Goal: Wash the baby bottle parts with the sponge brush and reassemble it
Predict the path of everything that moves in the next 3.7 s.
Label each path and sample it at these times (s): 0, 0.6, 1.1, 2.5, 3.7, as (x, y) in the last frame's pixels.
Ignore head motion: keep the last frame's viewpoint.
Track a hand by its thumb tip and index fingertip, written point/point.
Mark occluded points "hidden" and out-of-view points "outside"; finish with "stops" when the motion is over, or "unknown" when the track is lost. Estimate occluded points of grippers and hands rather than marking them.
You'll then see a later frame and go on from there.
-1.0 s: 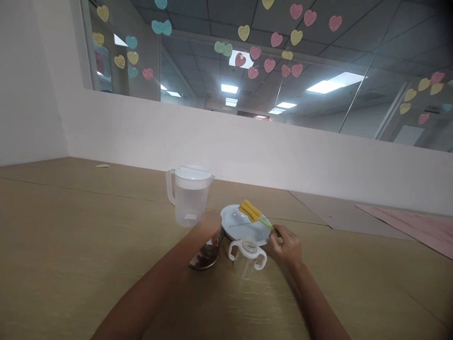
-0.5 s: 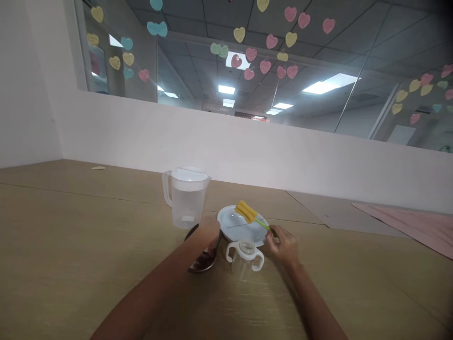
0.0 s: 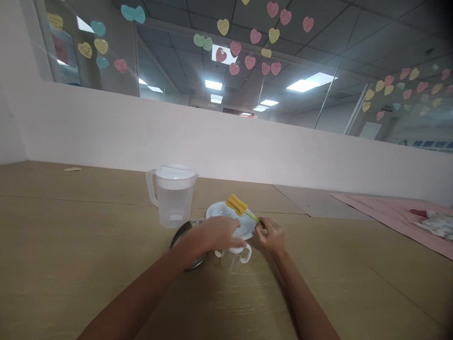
yellow sponge brush with green handle: (243, 209) (252, 203) (254, 210) (240, 217) hidden
clear baby bottle with white handles: (233, 258) (234, 226) (224, 203) (225, 210) (255, 245)
left hand: (245, 244)/(238, 234) (240, 238)/(242, 216) (225, 210)/(231, 195) (228, 215)/(238, 210) (271, 260)/(267, 223)
right hand: (260, 224)/(257, 223) (265, 221)/(262, 219) (268, 219)/(265, 229) (259, 218)/(261, 229) (259, 236)/(262, 237)

